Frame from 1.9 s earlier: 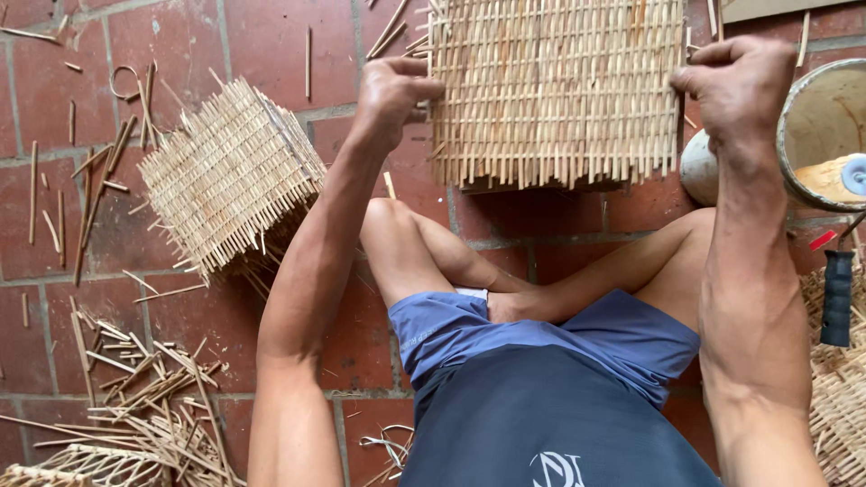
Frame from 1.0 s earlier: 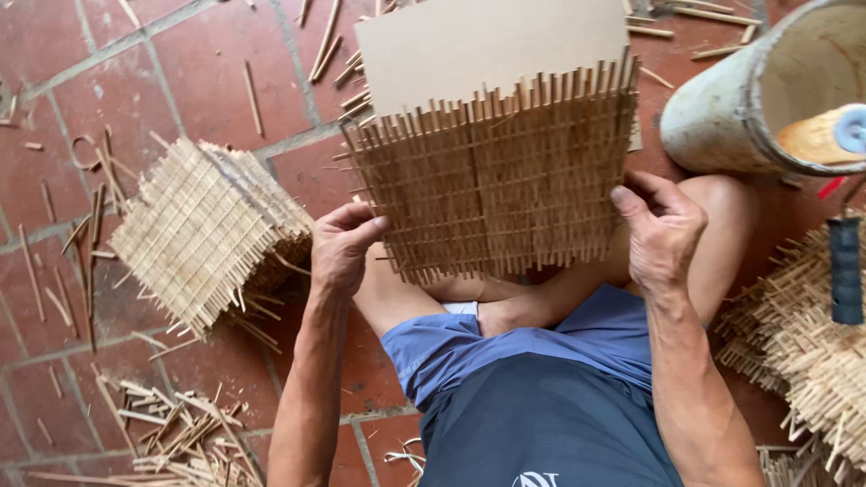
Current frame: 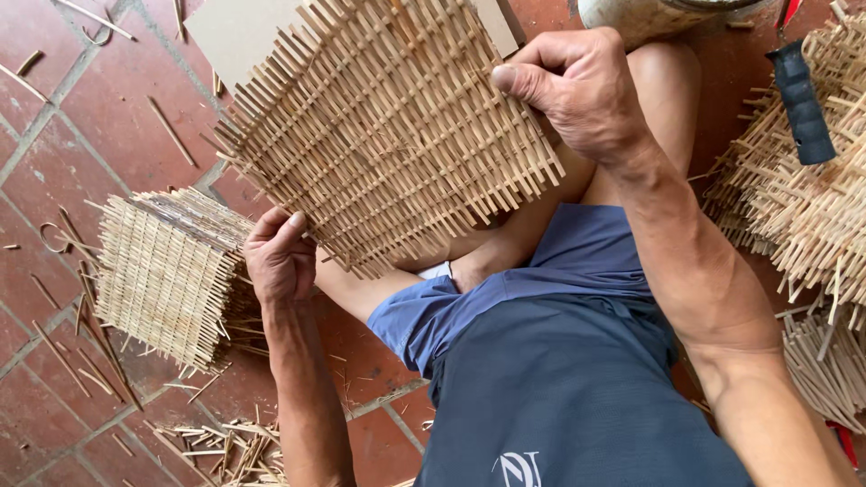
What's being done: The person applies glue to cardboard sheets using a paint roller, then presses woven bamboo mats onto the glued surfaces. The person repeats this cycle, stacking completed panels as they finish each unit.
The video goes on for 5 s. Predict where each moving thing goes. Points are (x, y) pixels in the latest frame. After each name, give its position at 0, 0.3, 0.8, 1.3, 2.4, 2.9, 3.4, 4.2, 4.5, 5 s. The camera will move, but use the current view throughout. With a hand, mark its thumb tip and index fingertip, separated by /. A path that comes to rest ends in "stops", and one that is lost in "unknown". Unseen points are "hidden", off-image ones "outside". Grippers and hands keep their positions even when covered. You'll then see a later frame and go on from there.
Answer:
woven bamboo panel with cardboard backing: (392, 129) (383, 122) (380, 119) (384, 103) (394, 127) (385, 125) (395, 94) (434, 83) (433, 76) (413, 104)
left hand: (295, 218)/(289, 208) (301, 214)/(294, 208) (305, 211)/(299, 203) (306, 201)/(299, 192) (303, 206)/(296, 196) (302, 214)/(298, 206) (311, 197)/(304, 186) (315, 167)/(319, 161) (315, 164)/(321, 160) (318, 181)/(317, 179)
right hand: (499, 75)/(504, 80) (482, 67)/(487, 65) (471, 77)/(481, 68) (509, 72)/(510, 62) (509, 113)/(521, 99) (472, 90)/(481, 73) (516, 43)/(520, 32) (561, 45)/(573, 45) (563, 45)/(576, 47) (543, 57)/(550, 59)

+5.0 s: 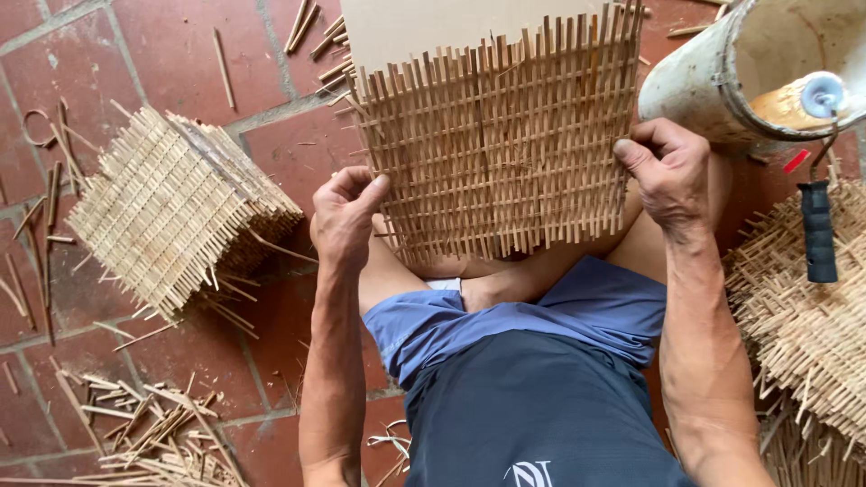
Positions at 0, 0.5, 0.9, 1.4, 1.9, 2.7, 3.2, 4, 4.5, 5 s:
woven bamboo panel with cardboard backing: (498, 142) (507, 164) (505, 160) (498, 149) (500, 136) (80, 223) (82, 211) (94, 213) (127, 215) (151, 211)
left hand: (384, 178)/(382, 175) (381, 181)/(377, 188) (383, 177)/(380, 184) (392, 158)/(388, 164) (397, 156)/(394, 160) (40, 222)/(12, 226) (82, 231)/(50, 231) (75, 246)/(60, 234) (110, 182)/(76, 188) (197, 187)/(106, 179)
right hand: (620, 144)/(623, 148) (657, 152)/(621, 154) (607, 196)/(612, 191) (616, 177)/(625, 167) (632, 167)/(641, 157) (169, 162)/(177, 143) (170, 169)/(179, 148) (208, 153)/(152, 122) unknown

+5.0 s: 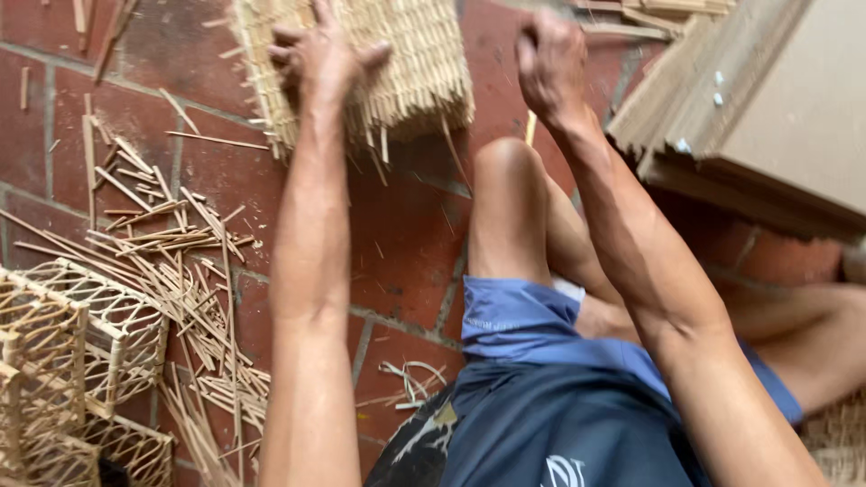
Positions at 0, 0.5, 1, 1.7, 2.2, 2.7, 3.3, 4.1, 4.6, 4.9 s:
woven bamboo panel with cardboard backing: (359, 51) (356, 49) (343, 45) (353, 31) (349, 26) (356, 44) stops
left hand: (392, 46)/outside (374, 39)/outside (361, 29)/(286, 3) (389, 44)/(331, 7) (377, 15)/(357, 10) (553, 105)/(543, 65) (650, 169)/(641, 126) (650, 172)/(642, 124) (645, 161)/(640, 116) (646, 158)/(634, 113)

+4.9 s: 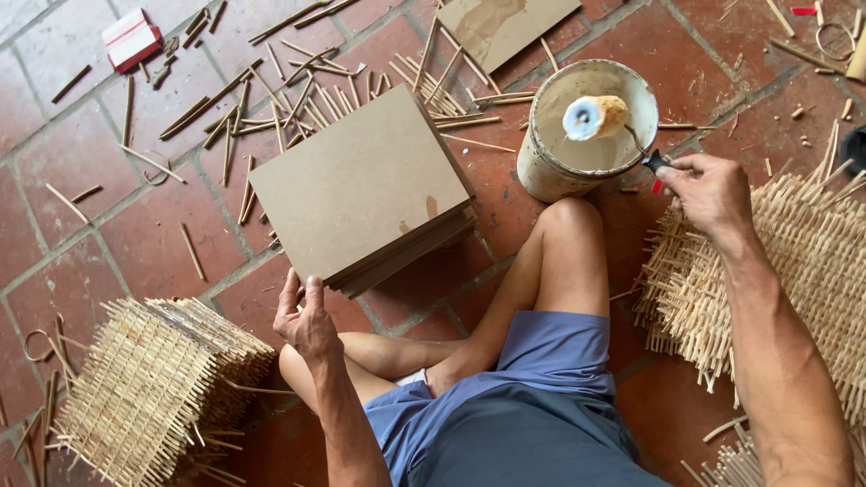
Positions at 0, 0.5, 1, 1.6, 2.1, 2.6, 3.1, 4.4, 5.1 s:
paint roller with black handle: (595, 118) (619, 93) (463, 53) (438, 116) (351, 141) (336, 142) (455, 115) (405, 177) (327, 155)
left hand: (315, 279)/(293, 268) (317, 275)/(298, 262) (330, 259)/(309, 248) (336, 257)/(315, 249) (336, 259)/(316, 251) (335, 261)/(317, 251) (334, 263)/(316, 254) (325, 286)/(323, 270) (361, 300)/(353, 289)
right hand: (662, 173)/(667, 170) (676, 164)/(662, 174) (562, 95)/(560, 95) (483, 104)/(482, 83) (414, 87)/(403, 71) (408, 95)/(405, 81) (517, 74)/(514, 69) (485, 144)/(482, 128) (410, 163)/(413, 143)

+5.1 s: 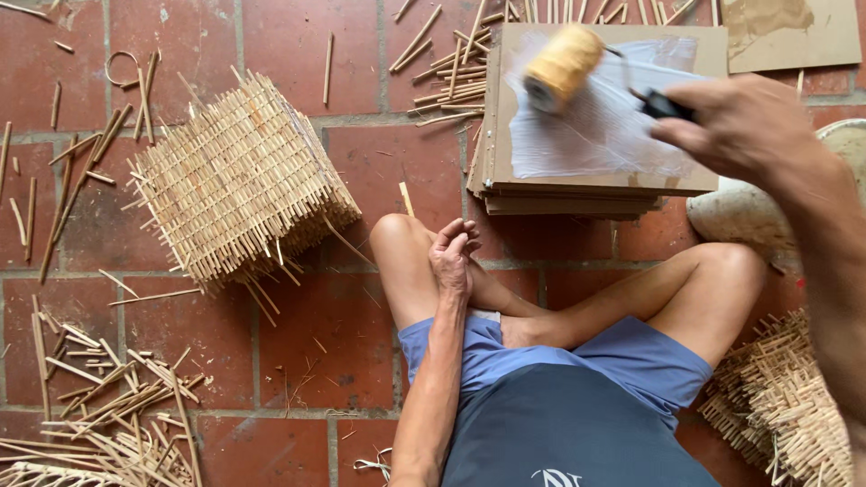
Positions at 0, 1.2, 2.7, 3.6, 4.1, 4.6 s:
paint roller with black handle: (563, 66) (682, 49) (541, 99) (482, 137) (768, 144) (489, 164)
right hand: (654, 131)/(665, 111) (761, 44)/(757, 22) (637, 89)/(635, 64) (577, 119)/(573, 91) (814, 144)/(816, 122) (589, 153)/(595, 130)

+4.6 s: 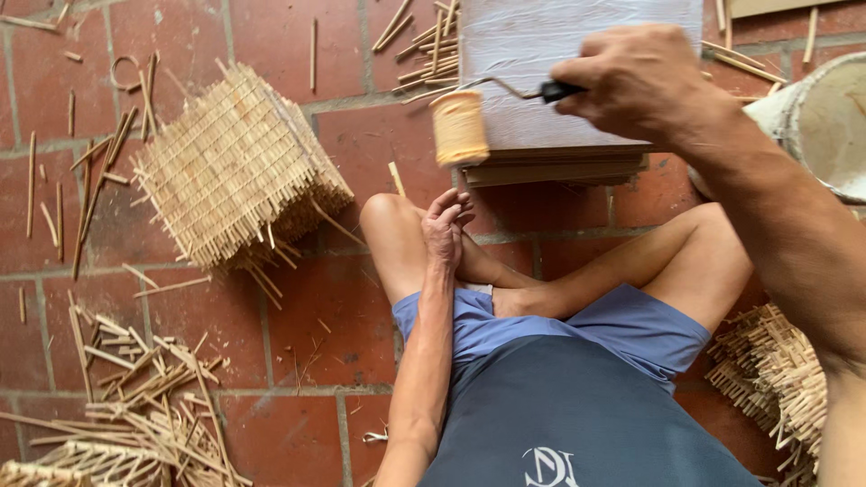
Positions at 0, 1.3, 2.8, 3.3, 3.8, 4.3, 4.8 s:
paint roller with black handle: (460, 129) (548, 136) (832, 216) stops
woven bamboo mat: (798, 386) (798, 386) outside outside outside outside outside
left hand: (459, 200)/(456, 182) (458, 205)/(456, 186) (576, 306)/(584, 298) (741, 398)/(744, 377) (786, 371)/(785, 367) (832, 397)/(822, 387) (844, 398)/(846, 397)
right hand: (561, 107)/(566, 81) (663, 134)/(665, 103) outside unknown

